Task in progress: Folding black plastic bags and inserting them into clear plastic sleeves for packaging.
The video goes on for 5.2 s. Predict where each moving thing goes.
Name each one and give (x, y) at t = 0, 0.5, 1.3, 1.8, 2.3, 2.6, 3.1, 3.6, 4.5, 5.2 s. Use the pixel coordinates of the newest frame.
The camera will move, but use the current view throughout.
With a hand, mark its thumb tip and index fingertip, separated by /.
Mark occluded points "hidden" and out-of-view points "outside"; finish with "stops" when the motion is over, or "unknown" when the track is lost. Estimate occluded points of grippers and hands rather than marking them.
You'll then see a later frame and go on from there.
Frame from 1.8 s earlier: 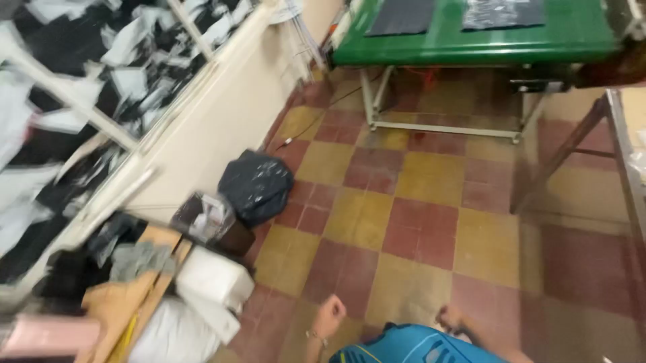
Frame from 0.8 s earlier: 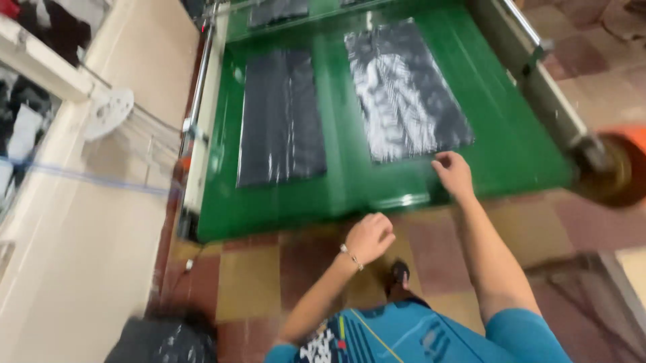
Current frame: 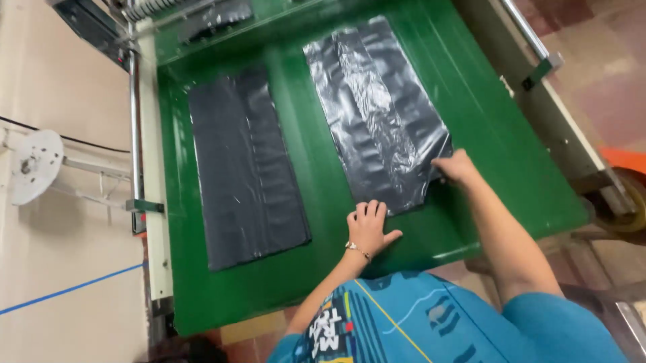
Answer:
black plastic bag: (376, 116) (394, 155) (383, 143) (380, 139) (390, 171) (389, 165) (380, 162) (406, 194) (417, 184) (417, 184)
black plastic bag: (247, 167) (247, 167) (247, 167) (247, 167) (247, 167) (247, 167) (247, 167) (247, 167) (253, 165) (260, 163)
left hand: (398, 236)/(382, 205) (376, 249)/(374, 247) (333, 150)/(335, 144) (337, 150)/(335, 151) (325, 156)/(321, 158) (378, 151)/(377, 129) (367, 211)/(356, 172) (382, 171)/(392, 197) (306, 255)/(285, 229) (240, 257)/(243, 248)
right hand: (426, 166)/(440, 165) (469, 203)/(463, 193) (398, 90)/(430, 75) (396, 82)/(397, 80) (447, 168)/(435, 166) (395, 138)/(385, 127) (412, 154)/(420, 126) (426, 240)/(400, 223) (312, 228)/(310, 216) (302, 227)/(287, 227)

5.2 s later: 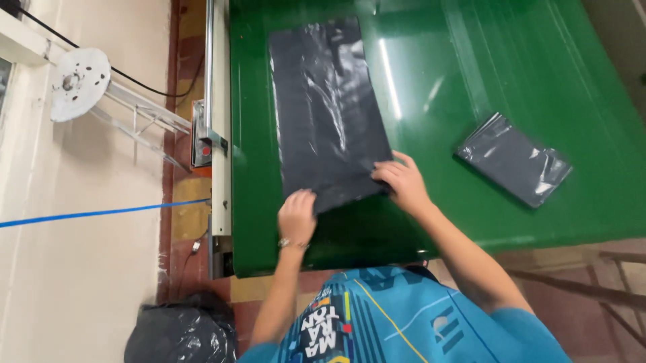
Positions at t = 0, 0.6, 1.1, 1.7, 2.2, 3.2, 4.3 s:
black plastic bag: (328, 116) (356, 139) (358, 144) (363, 177) (358, 165) (373, 190) (464, 162)
left hand: (309, 205)/(314, 196) (309, 153)/(308, 152) (303, 152)/(301, 152) (300, 154)/(303, 155) (294, 140)/(295, 144) (364, 172)/(367, 185) (488, 135)/(473, 128)
right hand: (387, 183)/(374, 179) (393, 117)/(404, 111) (373, 88)/(387, 84) (406, 173)/(401, 168) (406, 182)/(397, 178) (395, 233)/(372, 218) (539, 167)/(562, 155)

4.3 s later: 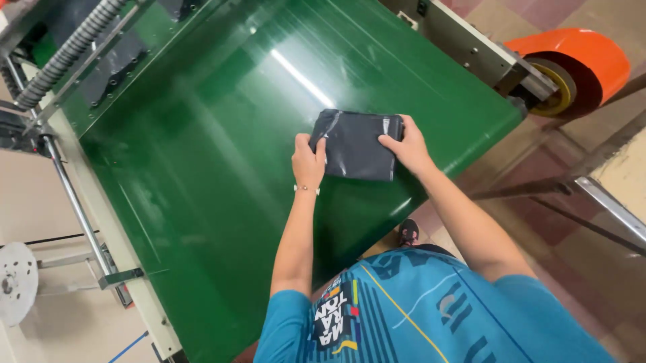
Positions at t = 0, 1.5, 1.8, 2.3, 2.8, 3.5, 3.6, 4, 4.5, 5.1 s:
black plastic bag: (355, 145) outside outside outside outside (523, 165) (471, 160) (345, 141) (413, 134) (420, 161)
clear plastic sleeve: hidden outside outside outside outside (530, 163) (475, 169) (308, 146) (333, 164) (267, 166)
left hand: (322, 139)/(310, 139) outside outside outside outside (561, 280)/(584, 238) (525, 245)/(513, 238) (339, 216)/(337, 212) (291, 179)/(289, 188) (316, 194)/(316, 200)
right hand: (380, 138)/(393, 116) outside outside outside outside (543, 179)/(544, 178) (489, 175)/(488, 172) (357, 149)/(362, 142) (422, 137)/(426, 130) (438, 156)/(440, 152)

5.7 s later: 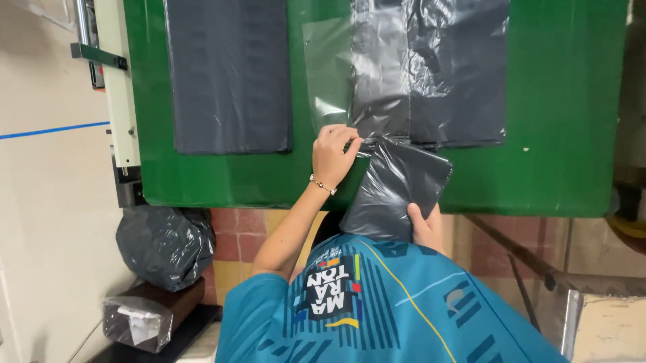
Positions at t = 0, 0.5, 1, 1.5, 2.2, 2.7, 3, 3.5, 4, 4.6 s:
black plastic bag: (396, 192) (351, 193) (354, 178) (358, 171) (338, 121) stops
clear plastic sleeve: (355, 79) (369, 82) (371, 81) (357, 148) (337, 117) stops
black plastic bag: (439, 66) (439, 66) (439, 66) (439, 66) (439, 66) (404, 32) (435, 42) (482, 11) (556, 47) (505, 42)
left hand: (359, 140)/(357, 140) (365, 140)/(371, 138) (324, 145)/(314, 140) (309, 181)/(306, 177) (297, 179)/(299, 176) (373, 189)/(371, 183) (421, 166)/(429, 137) (446, 154)/(435, 101) (412, 136)/(423, 122) (419, 43)/(410, 33)
right hand: (411, 205)/(415, 191) (361, 193)/(368, 174) (387, 147)/(388, 154) (391, 185)/(393, 191) (475, 112)/(517, 111) (472, 112)/(503, 113) (474, 105)/(500, 105) (459, 74)/(483, 65) (547, 80)/(593, 27) (571, 25)/(571, 25)

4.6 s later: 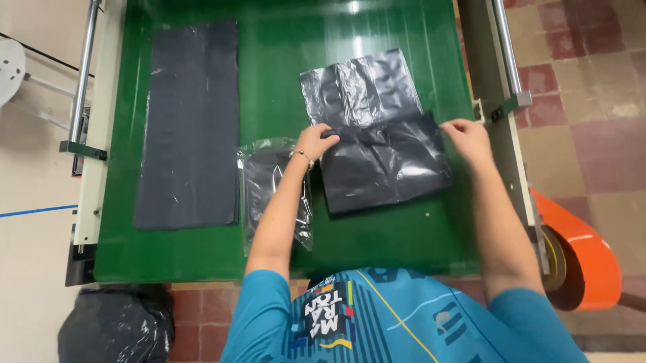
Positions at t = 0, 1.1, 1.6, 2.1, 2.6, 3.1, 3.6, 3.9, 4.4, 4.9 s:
black plastic bag: (373, 136) (381, 152) (382, 159) (385, 160) (388, 164) (425, 181) (432, 183) (435, 178) stops
black plastic bag: (190, 126) (190, 126) (190, 126) (190, 126) (190, 126) (190, 126) (190, 126) (190, 126) (194, 152) (183, 127)
left hand: (340, 138)/(334, 131) (310, 148)/(313, 142) (314, 143)/(315, 142) (390, 164)/(381, 140) (367, 210)/(363, 211) (396, 160)/(383, 165) (345, 178)/(339, 171) (230, 236)/(221, 208) (236, 228)/(220, 207) (159, 216)/(164, 211)
right hand: (439, 125)/(441, 125) (435, 150)/(435, 148) (441, 165)/(437, 167) (368, 153)/(370, 134) (379, 220)/(367, 190) (449, 204)/(446, 206) (452, 214)/(459, 212) (232, 244)/(226, 229) (236, 195)/(234, 187) (235, 204)/(214, 198)

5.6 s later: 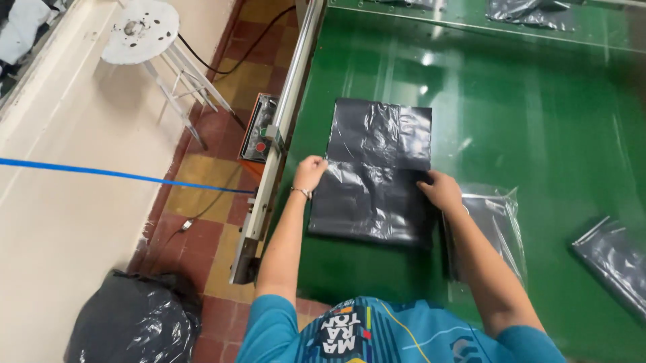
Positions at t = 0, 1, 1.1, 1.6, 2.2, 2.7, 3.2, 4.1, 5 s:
black plastic bag: (376, 171) (374, 199) (376, 204) (372, 206) (367, 204) (379, 231) (380, 226) (582, 253) outside
left hand: (327, 162)/(324, 159) (325, 169)/(326, 167) (322, 169)/(324, 170) (318, 161)/(314, 158) (359, 224)/(353, 187) (373, 270)/(368, 263) (379, 209)/(370, 196) (624, 239)/(595, 226) outside
right hand: (418, 183)/(425, 177) (427, 181)/(423, 170) (431, 209)/(424, 199) (421, 242)/(417, 235) (387, 203)/(401, 178) (371, 287)/(363, 262) (401, 248)/(397, 251) (643, 287)/outside outside

